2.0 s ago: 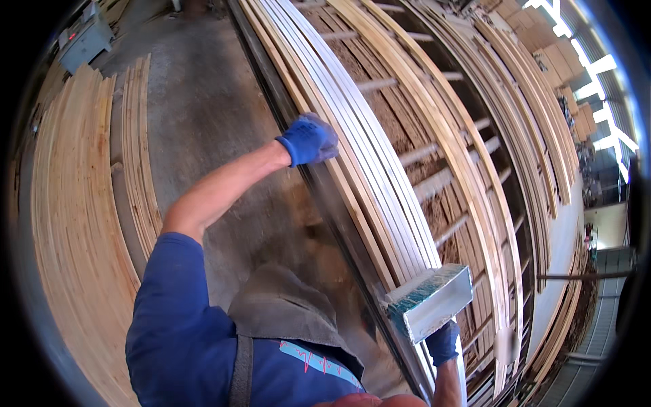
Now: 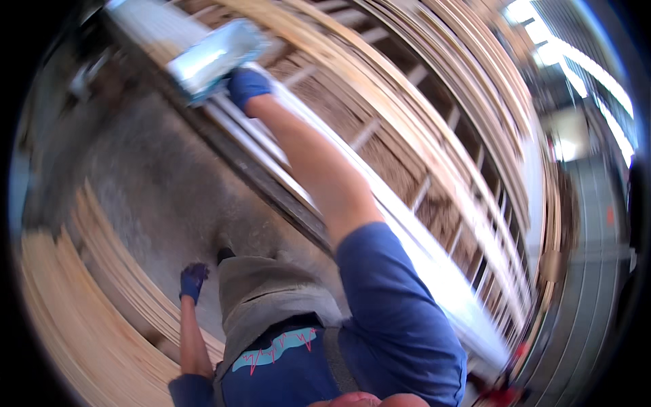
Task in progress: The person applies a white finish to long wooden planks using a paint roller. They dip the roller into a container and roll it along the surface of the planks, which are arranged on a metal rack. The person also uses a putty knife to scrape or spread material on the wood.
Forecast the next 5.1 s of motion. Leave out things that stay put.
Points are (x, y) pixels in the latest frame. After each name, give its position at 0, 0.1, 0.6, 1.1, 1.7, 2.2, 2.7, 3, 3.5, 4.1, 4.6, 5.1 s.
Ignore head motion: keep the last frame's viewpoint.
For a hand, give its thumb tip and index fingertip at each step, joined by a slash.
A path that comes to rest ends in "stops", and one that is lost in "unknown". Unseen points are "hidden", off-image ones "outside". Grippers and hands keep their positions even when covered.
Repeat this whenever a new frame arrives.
teal box-shaped roller applicator: (216, 59) (211, 67) (462, 267) (402, 182) (256, 72) (181, 55) (138, 12) (138, 14) (120, 1) (83, 39) (92, 56) (92, 63)
left hand: (202, 268)/(203, 266) (189, 260)/(192, 259) (185, 245)/(192, 249) (193, 263)/(199, 269) (144, 253)/(152, 257) (143, 239)/(150, 244) (104, 173)/(107, 177) (92, 169)/(96, 172) (82, 132)/(87, 135) (70, 165)/(75, 165) (69, 175)/(74, 175) (62, 167)/(68, 169)
right hand: (230, 83)/(232, 82) (227, 94)/(231, 94) (447, 287)/(450, 288) (405, 209)/(403, 203) (293, 106)/(298, 100) (216, 79)/(223, 83) (149, 23)/(157, 22) (151, 25)/(157, 24) (124, 10)/(129, 9) (86, 45)/(89, 44) (97, 64)/(99, 63) (98, 67)/(103, 68)

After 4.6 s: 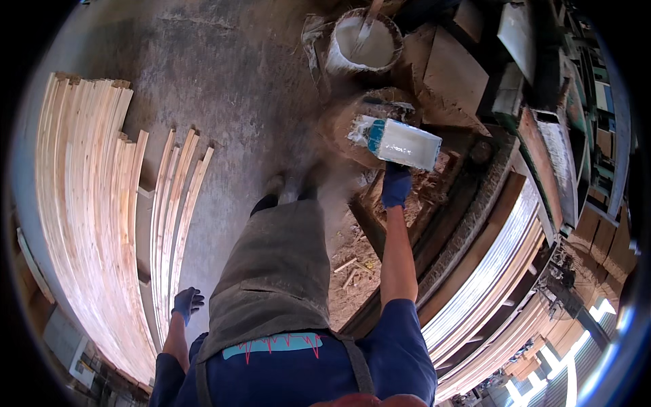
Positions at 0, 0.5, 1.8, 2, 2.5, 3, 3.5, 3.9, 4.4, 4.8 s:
teal box-shaped roller applicator: (404, 143) (389, 139) (408, 141) stops
bunch of long white-edged planks: (493, 270) (493, 270) (493, 270) (493, 270) (480, 284) (466, 344) (449, 343) (447, 340) stops
bunch of bare wooden planks: (514, 280) (514, 280) (514, 280) (479, 323) (465, 301) (439, 313) stops
left hand: (194, 289)/(200, 293) (189, 263)/(196, 267) (384, 144)/(382, 140) (519, 126)/(510, 133) (525, 168)/(521, 164) (548, 182)/(538, 177) (547, 187)/(539, 185) (542, 170)/(534, 174) (541, 172)/(530, 176) (540, 169)/(529, 173)
right hand: (387, 160)/(390, 156) (379, 160)/(381, 163) (473, 345)/(475, 341) (457, 315)/(456, 315) (459, 315)/(455, 316) (464, 353)/(464, 350) (444, 327)/(437, 321) (451, 326)/(444, 319) stops

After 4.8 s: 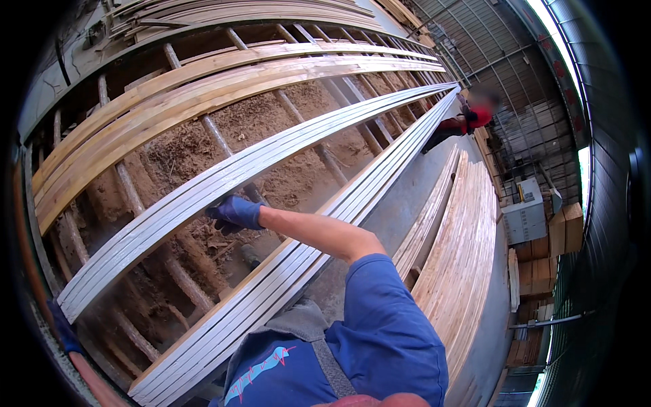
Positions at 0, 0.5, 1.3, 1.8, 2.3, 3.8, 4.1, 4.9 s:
bunch of long white-edged planks: (224, 178) (221, 179) (176, 202) (151, 219) (141, 210) (142, 190) (139, 180) (150, 227)
left hand: (50, 301)/(58, 291) (50, 301)/(58, 291) (53, 300)/(62, 289) (56, 302)/(61, 293) (67, 284)/(60, 287) (60, 264)/(55, 275) (58, 255)/(54, 265) (79, 300)/(77, 310)
right hand: (206, 209)/(207, 210) (204, 208)/(206, 211) (220, 195)/(217, 201) (213, 186)/(210, 191) (207, 163)/(201, 168) (197, 155)/(194, 166) (190, 146)/(187, 157) (215, 190)/(212, 202)

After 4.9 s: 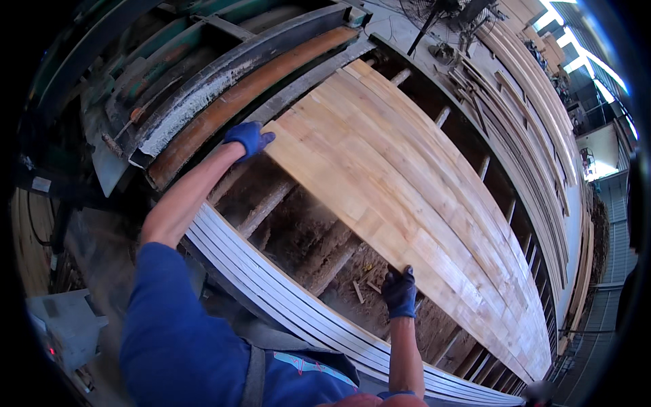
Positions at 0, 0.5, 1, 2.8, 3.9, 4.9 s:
bunch of long white-edged planks: (387, 229) (415, 215) (424, 235) stops
bunch of long white-edged planks: (310, 321) (310, 321) (325, 321) (344, 292) (360, 276) (365, 282)
left hand: (275, 137)/(260, 130) (250, 130)/(244, 127) (192, 175)/(210, 172) (239, 152)/(246, 137) (187, 189)/(194, 180) (247, 250)/(242, 244)
right hand: (410, 267)/(398, 267) (428, 243)/(422, 247) (446, 244)/(435, 241) (390, 329)/(382, 320) (402, 311)/(395, 299) (388, 321)/(380, 324)

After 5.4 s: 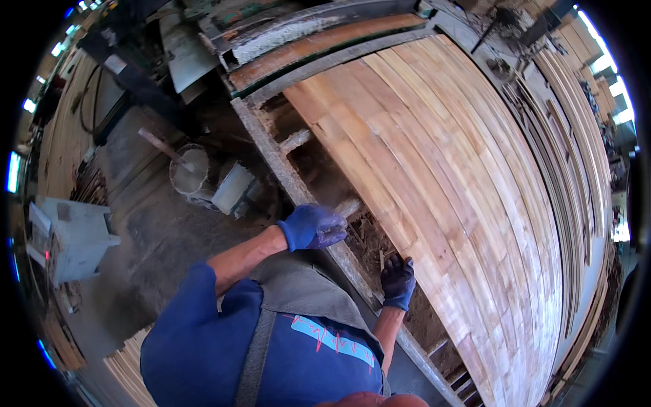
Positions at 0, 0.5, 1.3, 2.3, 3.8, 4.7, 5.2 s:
bunch of long white-edged planks: (409, 219) (418, 198) stops
left hand: (342, 234)/(342, 224) (217, 199)/(220, 199) (224, 193)/(222, 195) (315, 189)/(315, 178) (325, 183)/(322, 177) stops
right hand: (413, 260)/(400, 255) (367, 258)/(373, 248) (361, 249)/(364, 251) (353, 155)/(353, 162) (355, 153)/(345, 162) (353, 159)/(360, 165) (356, 155)/(347, 164)

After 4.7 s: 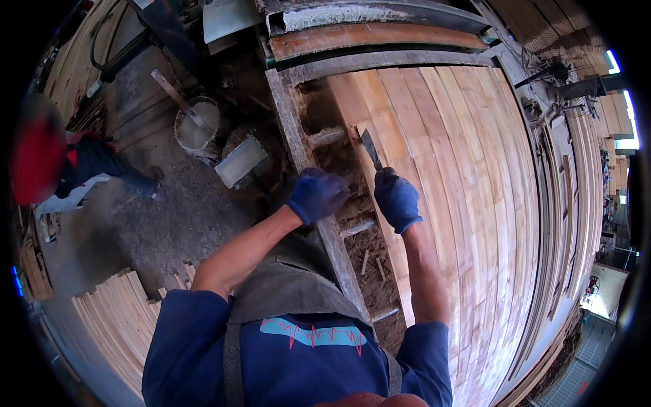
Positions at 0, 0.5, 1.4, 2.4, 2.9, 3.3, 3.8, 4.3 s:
right hand: (380, 172)/(384, 179) (385, 171)/(373, 176) (378, 161)/(367, 169) (373, 164)/(369, 170) (379, 164)/(368, 173) (378, 169)/(382, 175) (372, 164)/(372, 169) (375, 164)/(363, 172)

